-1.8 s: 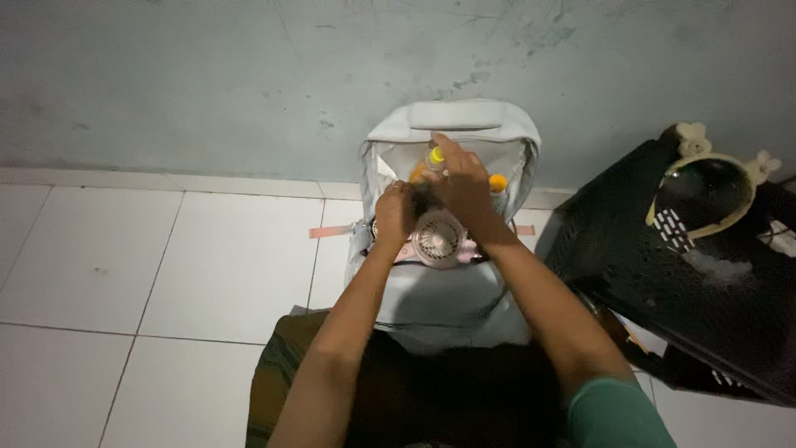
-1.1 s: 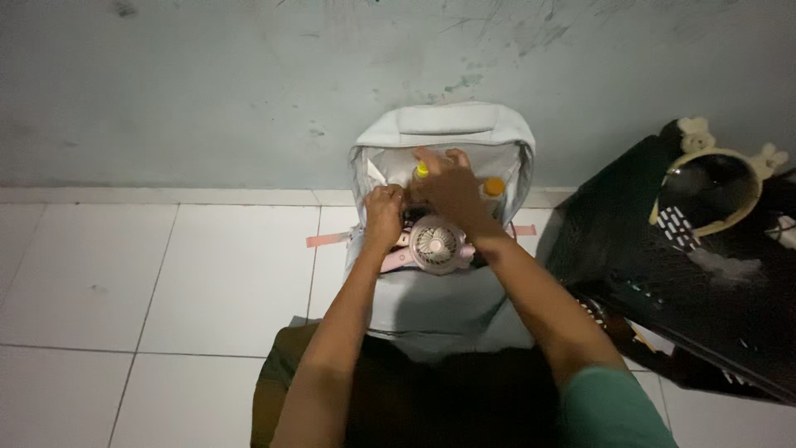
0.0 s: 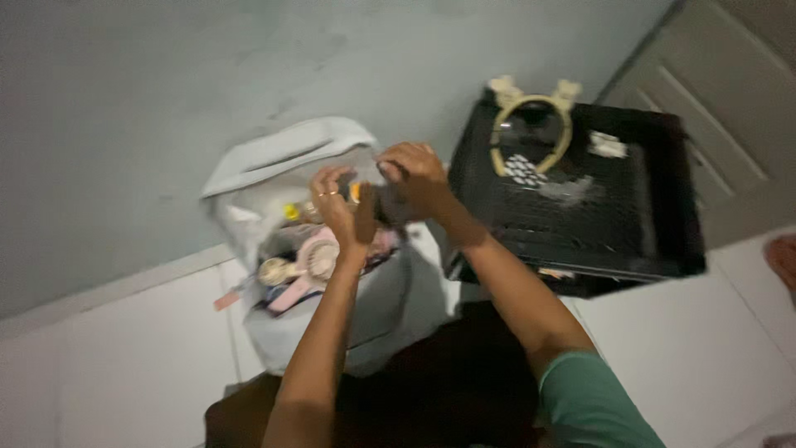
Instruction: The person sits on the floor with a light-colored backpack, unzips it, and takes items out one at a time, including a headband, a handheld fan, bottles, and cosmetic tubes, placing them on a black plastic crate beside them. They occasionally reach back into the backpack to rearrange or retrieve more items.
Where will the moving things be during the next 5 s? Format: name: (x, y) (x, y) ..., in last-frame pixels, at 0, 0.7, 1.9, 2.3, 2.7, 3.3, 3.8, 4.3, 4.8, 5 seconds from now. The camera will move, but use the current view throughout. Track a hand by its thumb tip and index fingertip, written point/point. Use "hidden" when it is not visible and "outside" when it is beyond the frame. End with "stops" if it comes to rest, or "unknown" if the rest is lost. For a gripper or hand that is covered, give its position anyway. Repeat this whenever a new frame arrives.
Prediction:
clear plastic hair clip: (568, 190) (545, 195) (455, 177) (353, 193) (310, 195) (322, 193) (252, 236) stops
left hand: (365, 179)/(348, 170) (542, 198)/(550, 179) (433, 173)/(437, 174) (331, 199)/(331, 195) (286, 222)/(280, 206) (295, 216)/(289, 210) (240, 254)/(215, 249) (253, 259)/(248, 252) (257, 264)/(252, 251) (258, 260)/(255, 254)
right hand: (386, 168)/(383, 160) (571, 200)/(574, 188) (468, 171)/(466, 161) (362, 197)/(363, 171) (306, 206)/(304, 175) (318, 196)/(320, 167) (255, 230)/(232, 220) (261, 228)/(240, 223) (248, 234)/(230, 228) (261, 235)/(242, 224)

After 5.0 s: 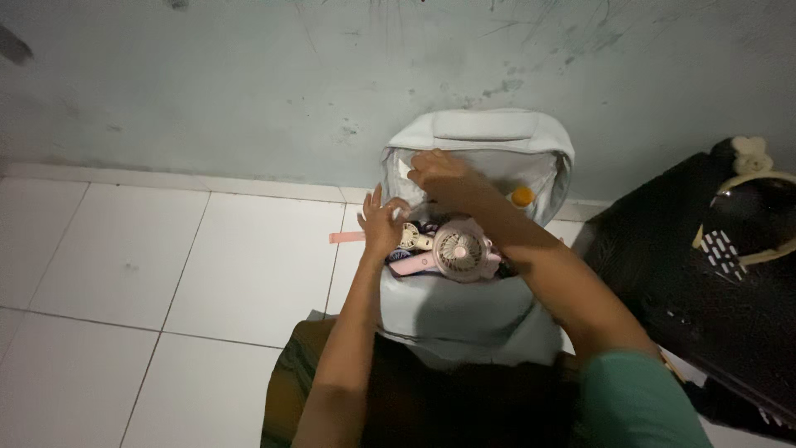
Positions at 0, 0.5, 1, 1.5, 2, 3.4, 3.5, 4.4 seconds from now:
clear plastic hair clip: (415, 195) (421, 200) (453, 180) stops
white charger with black cable: outside outside outside outside outside outside outside (586, 230)
left hand: (405, 217)/(406, 210) (404, 210)/(405, 205) (422, 199)/(411, 181) (724, 255)/(722, 227) (794, 297)/outside outside outside (643, 262)/(649, 259)
right hand: (432, 199)/(421, 182) (437, 212)/(422, 196) (455, 184)/(453, 172) (751, 217)/(757, 209) outside outside outside outside

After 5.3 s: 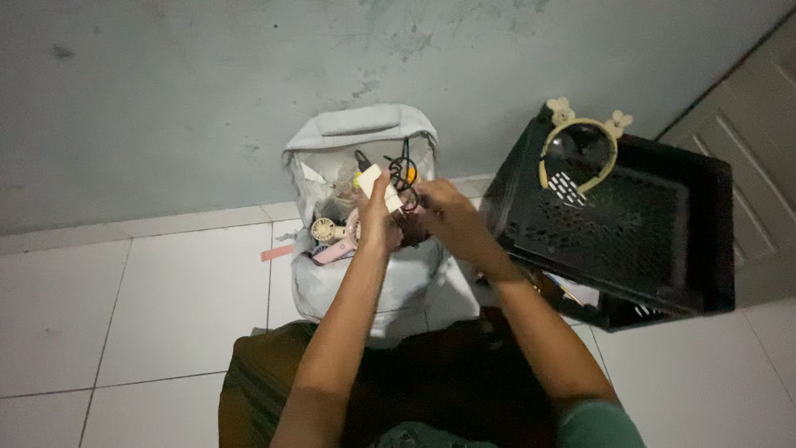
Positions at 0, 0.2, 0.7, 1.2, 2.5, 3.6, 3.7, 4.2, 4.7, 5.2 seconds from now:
white charger with black cable: (379, 188) (386, 191) (374, 196) (341, 193) (324, 222) (326, 217) (328, 219) (331, 217) stops
left hand: (386, 172)/(389, 177) (396, 181)/(382, 174) (354, 189)/(362, 178) (306, 215)/(301, 210) (301, 207)/(303, 206) (316, 239)/(312, 240) (320, 242)/(316, 239) (350, 218)/(340, 217) (560, 204)/(562, 190) (574, 199)/(564, 185)
right hand: (415, 214)/(417, 182) (414, 204)/(427, 156) (369, 218)/(377, 174) (347, 209)/(335, 179) (327, 223)/(331, 219) (340, 238)/(335, 211) (346, 239)/(345, 225) (402, 218)/(402, 208) (605, 176)/(625, 150) (616, 165)/(626, 152)

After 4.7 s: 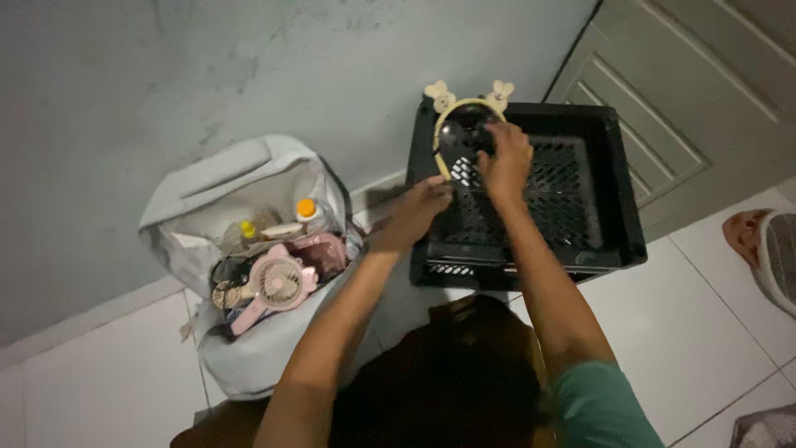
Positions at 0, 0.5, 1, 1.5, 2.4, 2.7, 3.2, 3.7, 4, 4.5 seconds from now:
thin-framed eyeglasses: (466, 131) (468, 142) (438, 174) (364, 226) (282, 269) (280, 272) (281, 292) (283, 262) (242, 259) (225, 272)
left hand: (447, 196)/(448, 180) (464, 184)/(455, 171) (422, 169)/(437, 159) (331, 231)/(357, 228) (238, 286)/(235, 278) (236, 288)/(229, 282) (244, 312)/(235, 303) (227, 313)/(208, 304) (210, 281)/(178, 271) (191, 280)/(179, 274)
right hand: (482, 155)/(489, 127) (484, 145)/(488, 130) (449, 173)/(465, 141) (387, 212)/(381, 210) (305, 267)/(298, 246) (292, 266)/(286, 250) (293, 291)/(294, 278) (269, 258)/(268, 246) (223, 244)/(213, 246) (206, 279)/(191, 267)

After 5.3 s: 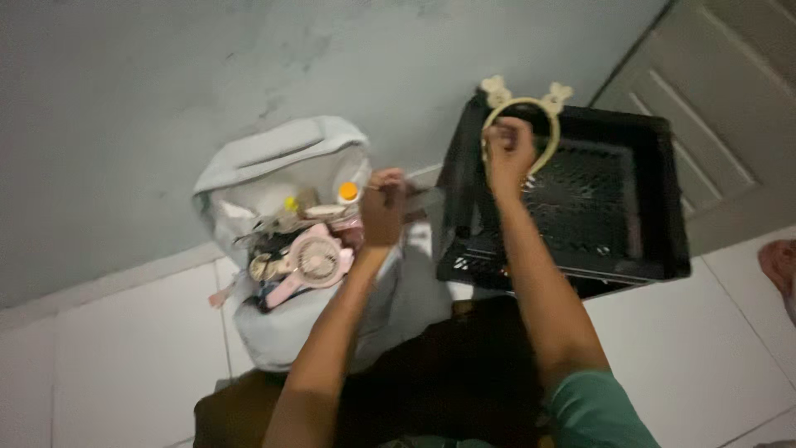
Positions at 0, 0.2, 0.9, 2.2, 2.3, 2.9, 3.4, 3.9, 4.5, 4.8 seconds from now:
yellow bunny headband: (524, 106) (528, 100) (544, 89) (296, 198) (295, 207) (272, 182) (270, 214) (272, 228) (269, 227) (255, 227)
left hand: (404, 181)/(401, 170) (482, 180)/(476, 159) (511, 153)/(484, 123) (273, 233)/(262, 220) (273, 237)/(270, 226) (243, 216)/(233, 204) (224, 250)/(217, 237) (263, 280)/(259, 268) (262, 282)/(261, 266) (229, 292)/(232, 274)
right hand: (491, 130)/(498, 123) (553, 131)/(573, 123) (570, 137)/(576, 129) (340, 201)/(337, 188) (334, 199)/(330, 191) (307, 189)/(308, 178) (302, 209)/(307, 199) (323, 242)/(321, 226) (327, 249)/(327, 232) (322, 238)/(326, 231)

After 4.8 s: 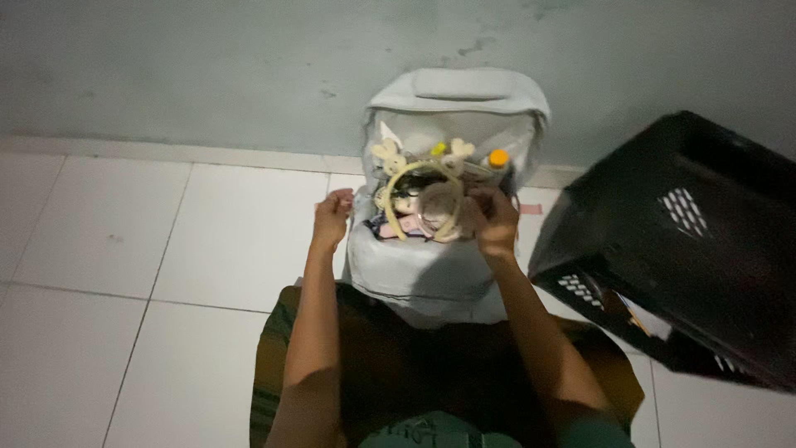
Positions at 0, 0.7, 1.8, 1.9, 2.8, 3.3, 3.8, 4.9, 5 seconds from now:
light gray backpack: (445, 199) (438, 195) (435, 197) (431, 189) (433, 176) (433, 187) (438, 191) (442, 212) (438, 208)
left hand: (346, 207)/(354, 192) (343, 195)/(345, 205) (354, 269)/(362, 240) (354, 241)/(359, 223) (350, 150)/(360, 147) (342, 176)/(347, 171) (351, 218)/(350, 200) (356, 222)/(351, 223) (353, 210)/(352, 215)
right hand: (465, 199)/(470, 193) (350, 198)/(335, 187) (434, 292)/(431, 285) (439, 271)/(433, 252) (458, 135)/(459, 115) (356, 175)/(372, 157) (373, 200)/(389, 184) (415, 251)/(397, 253) (407, 248)/(390, 236)

